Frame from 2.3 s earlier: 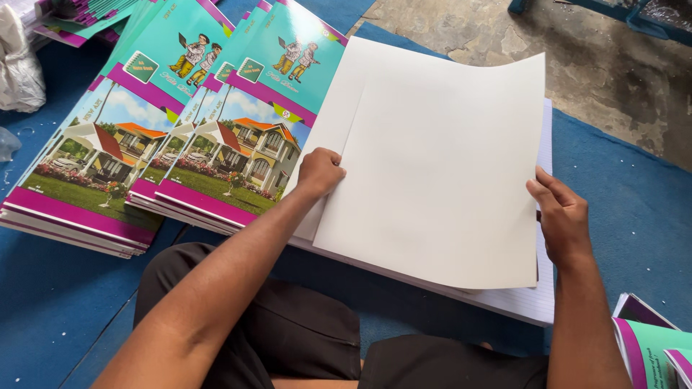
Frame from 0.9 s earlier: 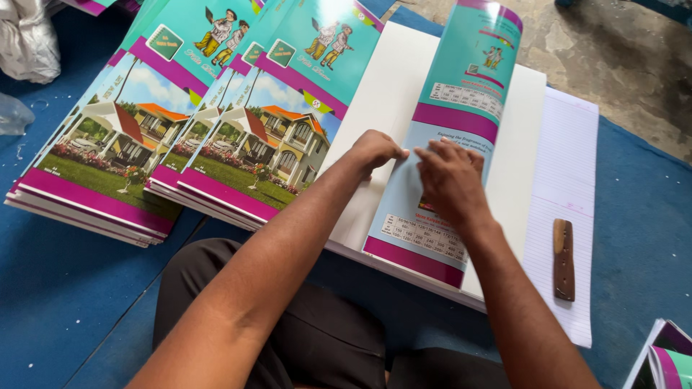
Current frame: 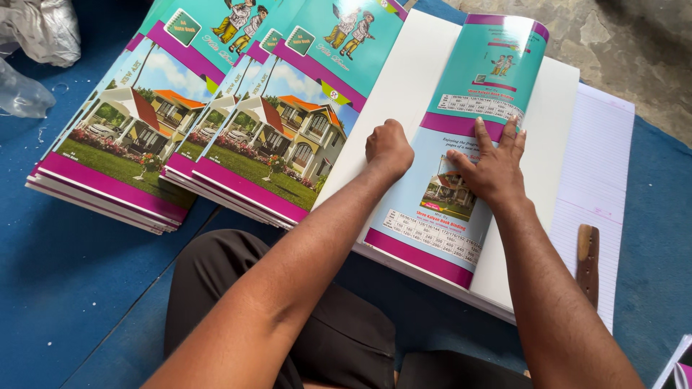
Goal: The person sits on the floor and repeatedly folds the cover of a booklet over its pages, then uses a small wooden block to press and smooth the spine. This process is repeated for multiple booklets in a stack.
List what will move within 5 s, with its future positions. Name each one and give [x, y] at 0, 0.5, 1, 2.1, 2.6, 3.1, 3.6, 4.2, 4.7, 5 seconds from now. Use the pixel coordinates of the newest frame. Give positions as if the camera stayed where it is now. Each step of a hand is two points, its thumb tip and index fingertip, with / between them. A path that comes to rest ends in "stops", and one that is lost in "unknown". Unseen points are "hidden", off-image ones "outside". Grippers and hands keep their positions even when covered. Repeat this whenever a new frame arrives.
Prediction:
small brown wooden block: [587, 266] [587, 266] [587, 266] [587, 266] [587, 266] [601, 269] [597, 216] [528, 191] [541, 132] [539, 106]
left hand: [398, 147]/[394, 138] [398, 149]/[395, 140] [417, 159]/[416, 151] [436, 205]/[443, 148] [439, 205]/[444, 148] [435, 204]/[441, 150] [435, 204]/[441, 150] [436, 205]/[452, 142] stops
right hand: [447, 155]/[478, 123] [442, 157]/[473, 125] [441, 156]/[469, 126] [445, 159]/[478, 128] [533, 192]/[543, 169] [570, 266]/[596, 263] [564, 223]/[566, 215] [504, 205]/[495, 178] [520, 158]/[515, 130] [525, 139]/[521, 110]

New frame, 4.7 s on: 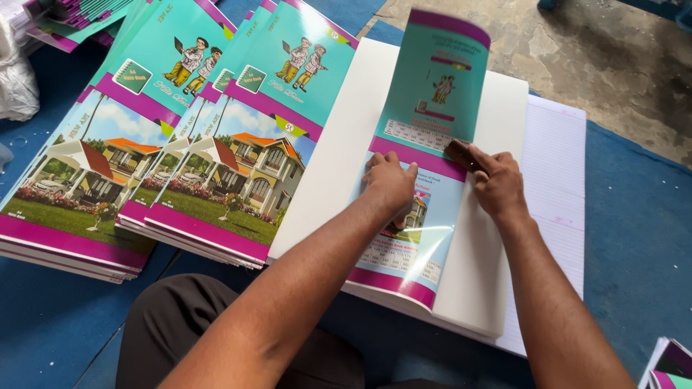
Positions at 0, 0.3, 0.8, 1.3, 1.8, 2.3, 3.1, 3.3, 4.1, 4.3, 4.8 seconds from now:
small brown wooden block: [471, 160] [470, 134] [475, 104] [482, 75] [485, 73] [473, 110] [457, 201] [452, 229] [448, 309] [447, 310] [535, 265]
left hand: [398, 227]/[412, 161] [400, 229]/[412, 160] [398, 231]/[412, 161] [395, 230]/[409, 161] [393, 230]/[408, 162] [394, 230]/[408, 164] [399, 227]/[399, 164] [399, 226]/[397, 164] [400, 223]/[397, 164] [393, 213]/[396, 166] [453, 232]/[429, 185]
right hand: [479, 174]/[470, 146] [482, 154]/[475, 126] [485, 125]/[485, 98] [488, 97]/[498, 73] [491, 96]/[498, 72] [478, 131]/[475, 105] [461, 208]/[449, 180] [456, 234]/[443, 208] [459, 306]/[430, 288] [459, 311]/[433, 290] [527, 258]/[532, 226]

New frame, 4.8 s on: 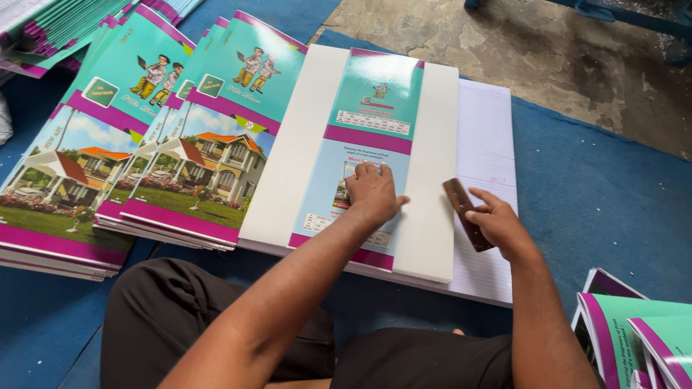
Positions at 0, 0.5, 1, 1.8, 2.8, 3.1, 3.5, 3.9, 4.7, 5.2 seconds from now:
teal and magenta booklet cover with white inside: [365, 149] [362, 151] [351, 142] [286, 117] [238, 124] [230, 121] stops
teal and magenta booklet cover with white inside: [424, 173] [424, 173] [424, 173] [424, 173] [424, 173] [424, 173] [335, 157] [342, 154] [358, 165] [340, 156]
small brown wooden block: [468, 214] [492, 225] [482, 222] stops
left hand: [406, 201]/[381, 164] [400, 199]/[387, 161] [379, 178]/[381, 178] [268, 106]/[273, 84] [187, 127]/[191, 108] [204, 139]/[198, 121] [275, 166]/[270, 148] [280, 162]/[264, 151] [312, 176]/[303, 169] [312, 175]/[307, 168]
right hand: [467, 215]/[471, 189] [488, 222]/[509, 197] [451, 211]/[470, 192] [444, 217]/[459, 198] [440, 210]/[458, 213] [435, 205]/[451, 212] [443, 201]/[456, 194] [456, 193]/[458, 183] [467, 175]/[473, 162] [410, 175]/[412, 149]

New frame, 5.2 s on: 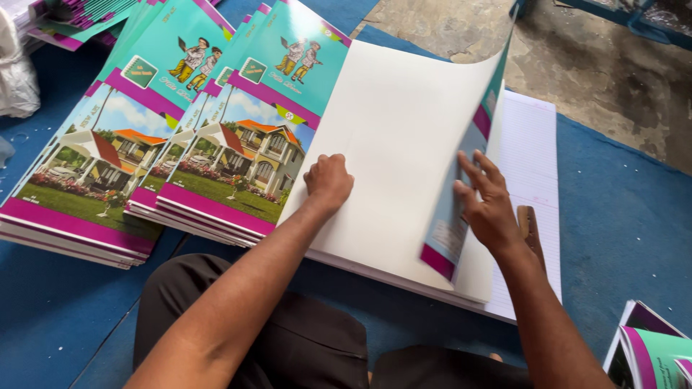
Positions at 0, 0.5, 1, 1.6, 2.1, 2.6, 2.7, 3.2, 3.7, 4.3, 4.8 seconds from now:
teal and magenta booklet cover with white inside: [419, 168] [421, 143] [408, 139] [406, 144] [404, 150] [405, 152] [406, 153] [405, 149] stops
small brown wooden block: [531, 238] [531, 238] [531, 238] [531, 238] [531, 238] [531, 238] [531, 238] [531, 238] [531, 238] [534, 242] [508, 196]
left hand: [346, 176]/[340, 169] [351, 171]/[345, 163] [367, 167]/[354, 176] [352, 170]/[341, 162] [338, 165]/[335, 157] [341, 160]/[345, 155] [348, 154]/[354, 153] [364, 198]/[372, 168] [371, 197]/[394, 152] [367, 202]/[395, 154] [365, 204]/[394, 156]
right hand: [458, 187]/[460, 159] [382, 185]/[387, 163] [384, 168]/[384, 147] [394, 158]/[418, 126] [387, 163]/[412, 131] [385, 164]/[410, 133] [386, 165]/[409, 134] [387, 163]/[410, 135] [394, 168]/[411, 140] [520, 232]/[539, 225] [502, 210]/[505, 203]

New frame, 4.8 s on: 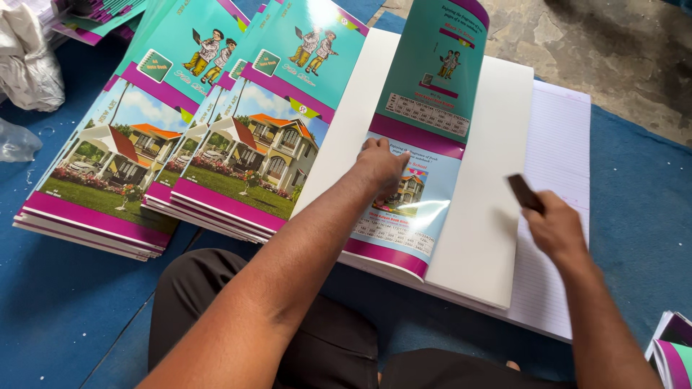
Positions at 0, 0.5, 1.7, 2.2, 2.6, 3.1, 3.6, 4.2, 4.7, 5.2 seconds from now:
small brown wooden block: [530, 200] [445, 187] [473, 73] [483, 61] [481, 65] [465, 104] [452, 167] [439, 256] [438, 279] [527, 235]
left hand: [377, 203]/[409, 152] [379, 199]/[406, 153] [394, 191]/[406, 153] [396, 188]/[404, 152] [393, 190]/[403, 154] [393, 183]/[409, 151] [384, 192]/[413, 148] [379, 201]/[408, 150] [379, 197]/[404, 155] [455, 203]/[426, 162]
right hand: [524, 211]/[527, 203] [452, 199]/[439, 176] [481, 91]/[482, 67] [485, 76]/[494, 57] [487, 80]/[488, 60] [471, 118]/[468, 97] [460, 178]/[449, 155] [449, 263]/[428, 241] [455, 283]/[425, 269] [523, 234]/[525, 208]

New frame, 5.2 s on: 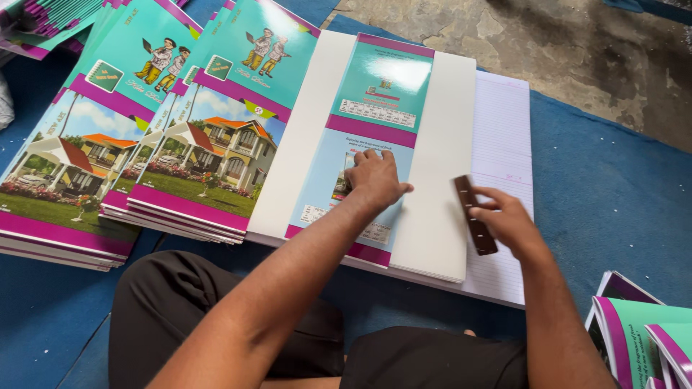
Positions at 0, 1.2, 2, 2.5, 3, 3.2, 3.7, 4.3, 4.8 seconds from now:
teal and magenta booklet cover with white inside: [368, 143] [346, 109] [240, 112] [235, 115] [232, 110] stops
teal and magenta booklet cover with white inside: [427, 168] [427, 168] [427, 168] [427, 168] [371, 151] [374, 147] [393, 159] [403, 164] [394, 153]
small brown wooden block: [475, 214] [499, 229] stops
left hand: [411, 190]/[382, 153] [353, 121]/[356, 125] [189, 94]/[200, 79] [191, 115]/[192, 95] [235, 131]/[233, 109] [266, 132]/[255, 118] [298, 157]/[292, 154] [321, 169]/[320, 155] [324, 164]/[325, 162]
right hand: [473, 214]/[475, 190] [447, 206]/[462, 198] [440, 205]/[463, 210] [436, 202]/[472, 200] [452, 193]/[463, 179] [459, 190]/[466, 176] [481, 199]/[495, 181] [497, 169]/[492, 151] [407, 166]/[412, 139]

